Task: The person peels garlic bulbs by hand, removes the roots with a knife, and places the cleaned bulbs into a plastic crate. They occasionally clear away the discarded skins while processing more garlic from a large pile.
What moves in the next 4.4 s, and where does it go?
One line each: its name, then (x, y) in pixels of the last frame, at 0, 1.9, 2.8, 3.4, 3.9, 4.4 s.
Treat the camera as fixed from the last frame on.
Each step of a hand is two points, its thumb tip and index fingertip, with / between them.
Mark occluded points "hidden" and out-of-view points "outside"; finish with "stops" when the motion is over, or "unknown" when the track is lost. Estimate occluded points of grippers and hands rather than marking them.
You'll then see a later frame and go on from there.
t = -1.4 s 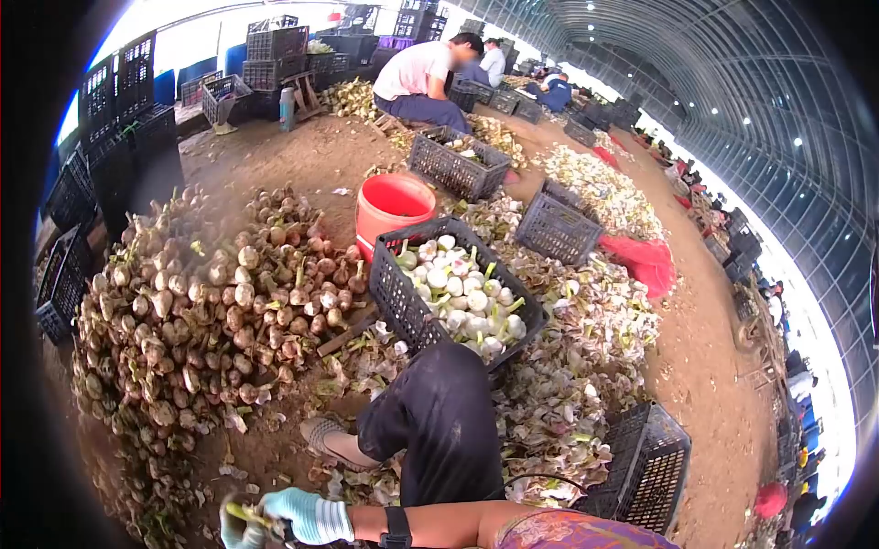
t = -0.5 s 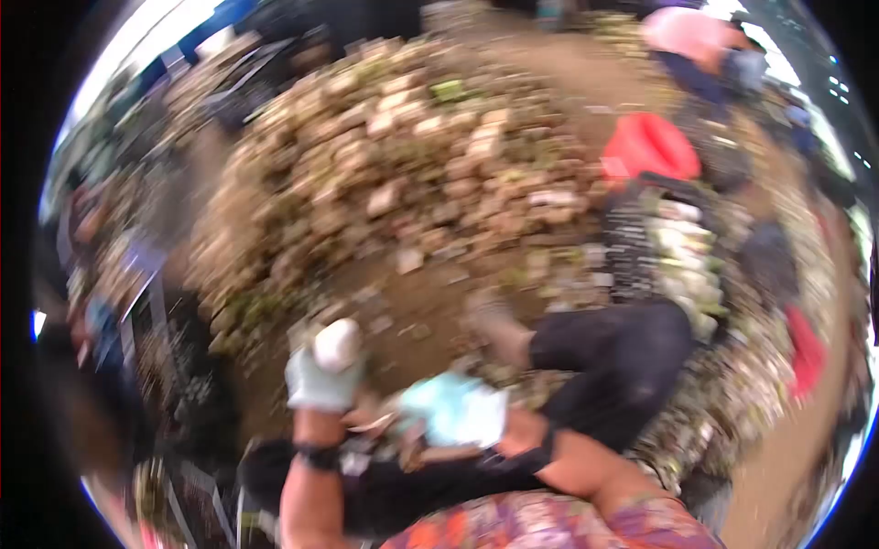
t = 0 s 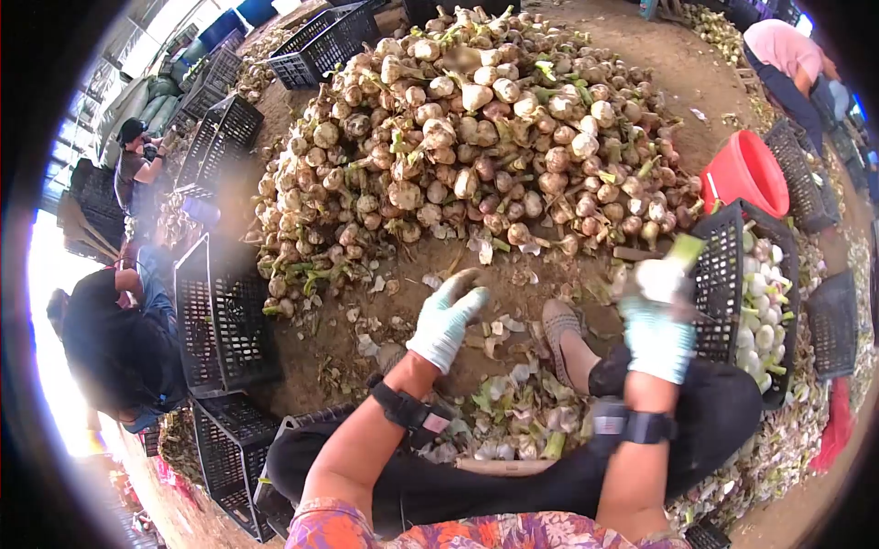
garlic bulb with green stem: hidden (408, 402) (395, 380) (401, 373) (415, 427) (397, 373)
left hand: (477, 291)/(474, 273) (413, 436)/(412, 363) (403, 419)/(370, 340) (369, 377)/(386, 333) (402, 459)/(427, 369) (365, 354)/(390, 349)
right hand: (664, 297)/(660, 279) (445, 386)/(430, 363) (443, 383)/(440, 381) (443, 429)/(450, 385) (476, 376)/(461, 341) (454, 359)/(448, 354)

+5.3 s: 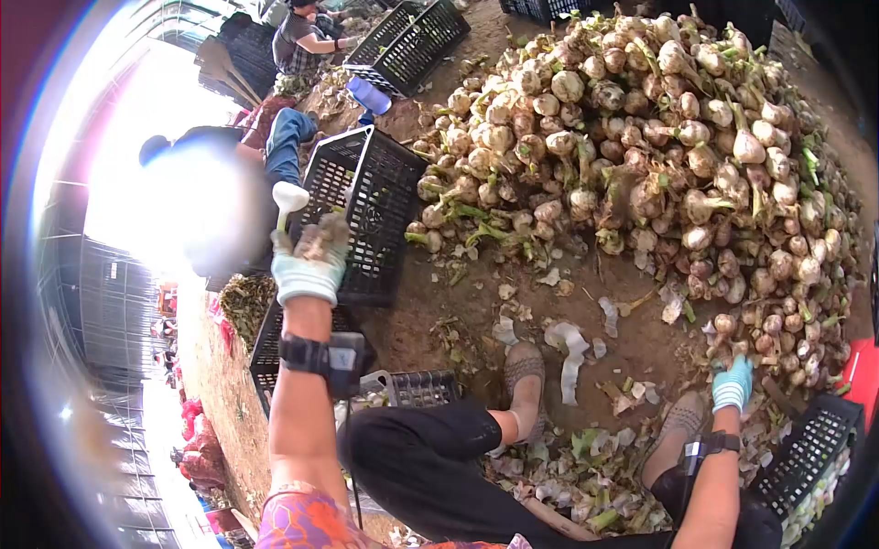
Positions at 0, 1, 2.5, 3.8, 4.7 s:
garlic bulb with green stem: hidden (544, 457) (546, 439) (507, 419) (507, 372)
left hand: (285, 233)/(319, 218) (536, 500)/(570, 412) (522, 382)/(569, 385) (486, 375)/(520, 379) (497, 323)/(523, 329)
right hand: (720, 365)/(735, 352) (587, 452)/(588, 430) (576, 502)/(575, 488) (596, 444)/(607, 419) (525, 414)/(522, 393)

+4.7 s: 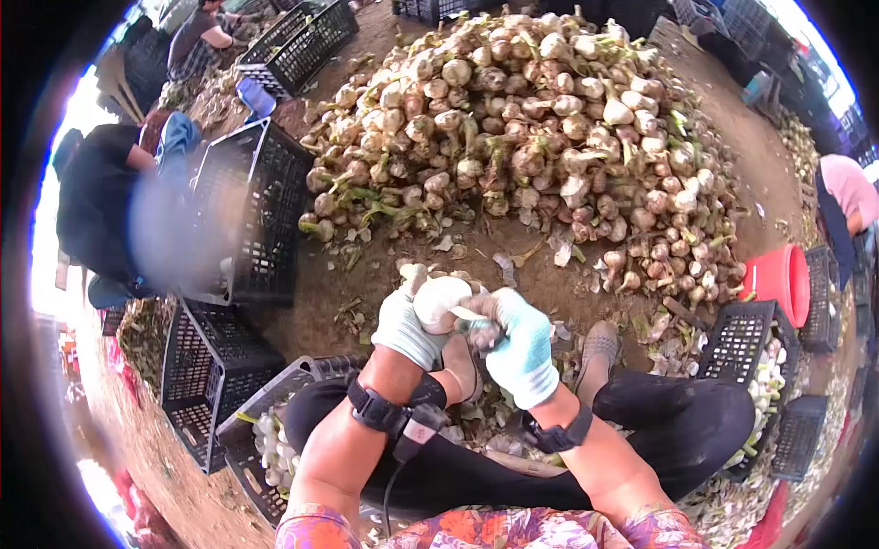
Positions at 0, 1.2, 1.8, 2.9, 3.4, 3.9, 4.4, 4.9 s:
garlic bulb with green stem: hidden (468, 252) (496, 345) (518, 328) (521, 316) (503, 353) (483, 351) (481, 326)
left hand: (418, 265)/(443, 267) (479, 304)/(459, 232) (508, 386)/(520, 309) (533, 373)/(495, 272) (486, 309)/(489, 274) (484, 386)/(508, 300) (477, 321)/(487, 303) (469, 289)/(474, 283)
right hand: (472, 329)/(466, 307) (507, 240)/(504, 230) (560, 340)/(547, 325) (578, 344)/(571, 322) (555, 374)/(550, 350) (592, 352)/(607, 316) (540, 354)/(538, 336) (505, 357)/(512, 346)

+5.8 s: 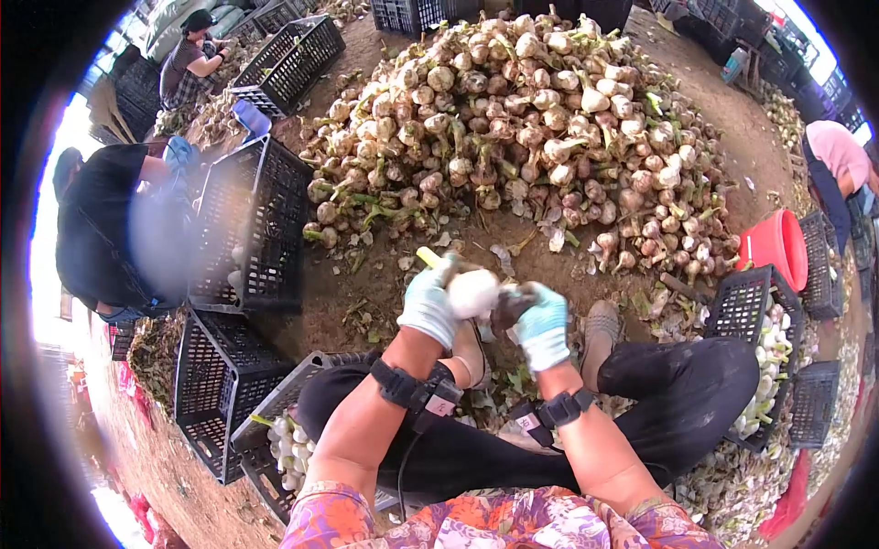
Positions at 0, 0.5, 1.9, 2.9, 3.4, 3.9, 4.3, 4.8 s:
garlic bulb with green stem: (471, 292) (471, 283) (445, 291) (406, 254) (458, 276) (452, 270) (427, 247) (422, 238)
knife with wooden handle: (685, 290) (685, 290) (685, 290) (685, 290) (685, 290) (665, 252) (631, 202) (414, 255)
left hand: (440, 248)/(455, 256) (437, 242)/(449, 245) (431, 244)/(454, 251) (381, 235)/(403, 225) (432, 243)/(461, 253) (430, 250)/(458, 256) (393, 229)/(433, 237) (399, 233)/(425, 232)
right hand: (527, 296)/(518, 293) (487, 301)/(498, 263) (504, 310)/(478, 256) (502, 325)/(502, 317) (666, 297)/(669, 303) (673, 290)/(671, 291) (631, 247)/(626, 243) (491, 313)/(479, 268)

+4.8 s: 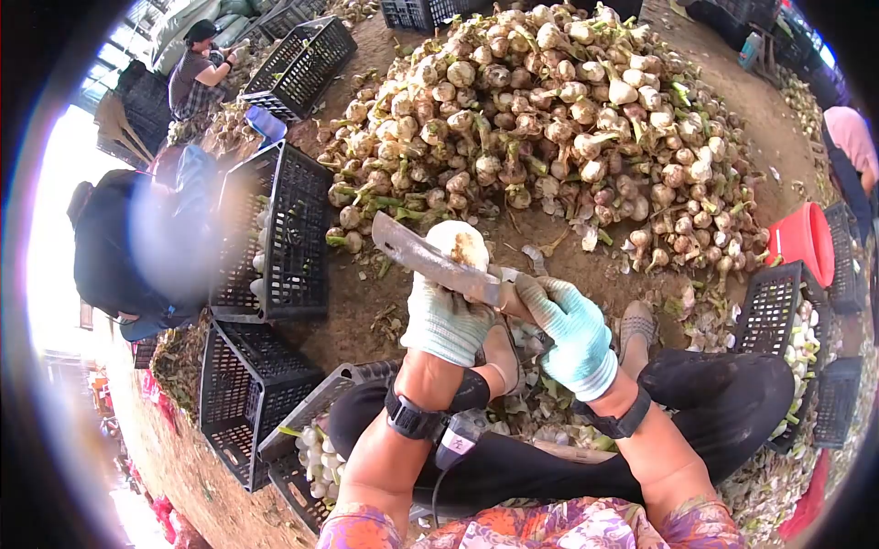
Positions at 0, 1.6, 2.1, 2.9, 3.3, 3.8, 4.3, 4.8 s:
garlic bulb with green stem: hidden hidden (565, 176) (555, 319) (569, 320) (570, 306) (570, 321) (555, 316)
knife with wooden handle: (450, 270) hidden hidden (701, 309) stops
left hand: (431, 244)/(459, 241) (447, 224)/(476, 230) (499, 265)/(479, 231) (564, 360)/(568, 285) (532, 291)/(580, 303) (545, 300)/(574, 279) (566, 335)/(569, 281) (552, 328)/(556, 293)
right hand: (534, 327)/(522, 283) (674, 218)/(673, 204) (584, 165)/(584, 174) (600, 331)/(589, 313) (614, 336)/(606, 309) (629, 336)/(618, 316) (615, 331)/(610, 310) (619, 319)/(615, 306)

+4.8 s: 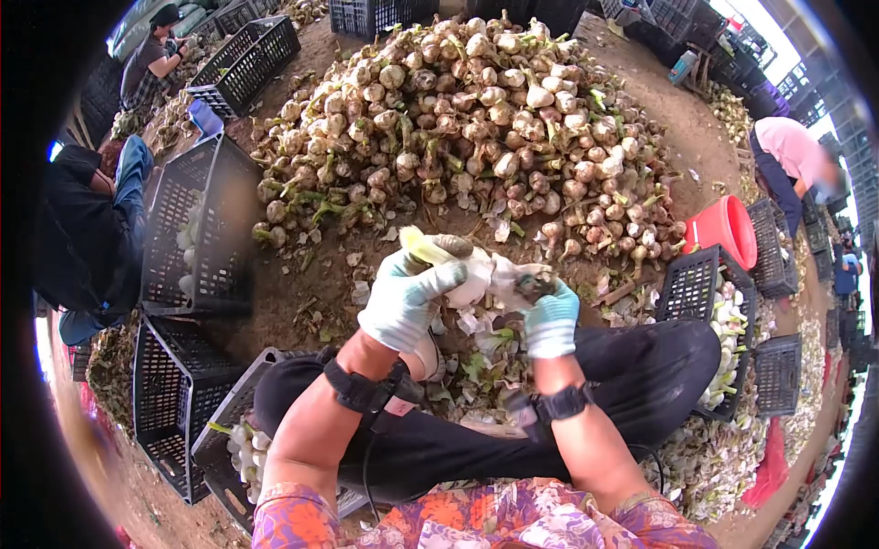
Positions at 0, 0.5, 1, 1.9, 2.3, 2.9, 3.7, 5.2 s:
garlic bulb with green stem: (464, 276) (449, 298) (455, 297) (408, 257) (385, 257) (163, 139) hidden hidden
garlic bulb with green stem: hidden hidden hidden hidden hidden hidden (415, 227) (447, 249)
left hand: (458, 270)/(461, 245) (459, 264)/(472, 254) (464, 271)/(464, 242) (378, 209)/(411, 224) (337, 206)/(368, 204) (206, 205)/(240, 177) (422, 258)/(405, 200) (453, 266)/(423, 207)
right hand: (529, 286)/(523, 274) (478, 303)/(469, 274) (495, 305)/(480, 276) (460, 283)/(454, 233) (451, 291)/(436, 268) (471, 220)/(461, 217) (445, 200)/(435, 205) (498, 259)/(488, 246)

